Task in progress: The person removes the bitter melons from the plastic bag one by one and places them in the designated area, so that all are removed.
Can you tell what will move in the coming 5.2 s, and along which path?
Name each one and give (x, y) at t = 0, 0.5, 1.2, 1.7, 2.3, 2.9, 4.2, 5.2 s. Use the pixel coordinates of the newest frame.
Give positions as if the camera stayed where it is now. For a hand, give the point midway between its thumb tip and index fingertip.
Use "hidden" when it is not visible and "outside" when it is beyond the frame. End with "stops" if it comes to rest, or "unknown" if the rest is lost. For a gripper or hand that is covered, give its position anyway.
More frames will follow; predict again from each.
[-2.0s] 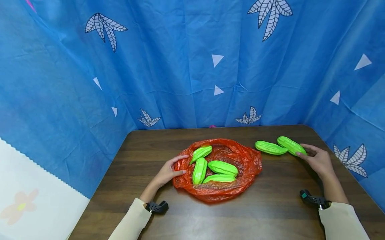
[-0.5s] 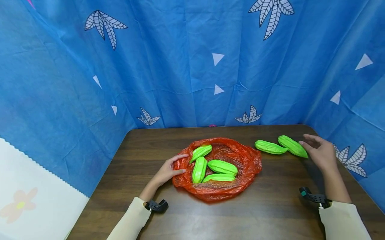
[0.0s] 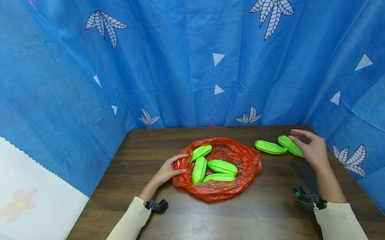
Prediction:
right hand: (294, 134) (278, 134) (256, 141) (244, 149) (234, 159) (228, 165) stops

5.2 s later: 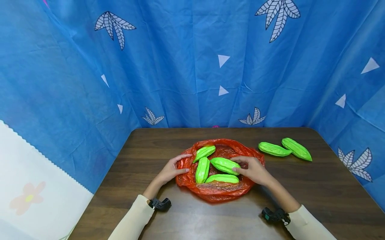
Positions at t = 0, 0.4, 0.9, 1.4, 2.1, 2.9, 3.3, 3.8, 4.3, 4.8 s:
green bitter melon: (226, 166) (226, 162) (229, 158) (232, 155) (244, 153) (264, 157) (275, 162) (283, 167) stops
right hand: (232, 166) (233, 163) (236, 159) (239, 156) (252, 154) (274, 158) (286, 164) (293, 169) stops

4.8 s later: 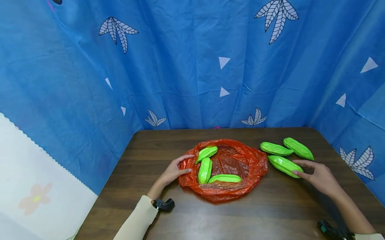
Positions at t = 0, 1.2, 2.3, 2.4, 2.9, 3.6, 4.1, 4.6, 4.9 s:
right hand: (295, 168) (296, 161) (253, 167) (248, 168) (230, 174) (226, 173) (227, 177) (227, 181) (227, 182)

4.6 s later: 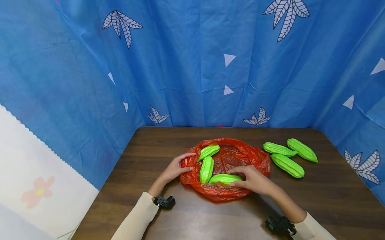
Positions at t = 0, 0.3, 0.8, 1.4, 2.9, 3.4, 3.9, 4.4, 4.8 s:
green bitter melon: (226, 179) (226, 180) (226, 179) (226, 180) (231, 171) (232, 168) (236, 165) (238, 164) (245, 165)
right hand: (229, 181) (229, 181) (229, 182) (229, 182) (233, 173) (237, 170) (240, 167) (243, 165) (251, 167)

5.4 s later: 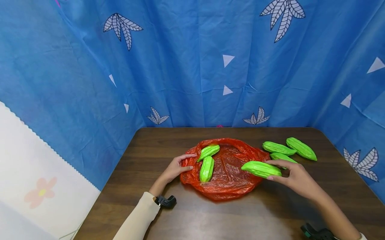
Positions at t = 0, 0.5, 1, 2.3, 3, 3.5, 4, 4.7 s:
green bitter melon: (262, 169) (273, 173) (279, 175) (289, 181) (291, 179) stops
right hand: (268, 171) (281, 175) (287, 177) (297, 183) (300, 182) (301, 178) (302, 177) (302, 171)

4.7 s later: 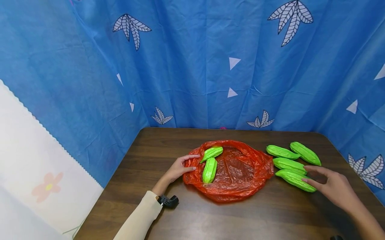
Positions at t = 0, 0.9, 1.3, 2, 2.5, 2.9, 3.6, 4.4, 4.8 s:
right hand: (306, 176) (273, 165) (255, 166) (236, 163) (226, 163) (218, 165) (208, 169) stops

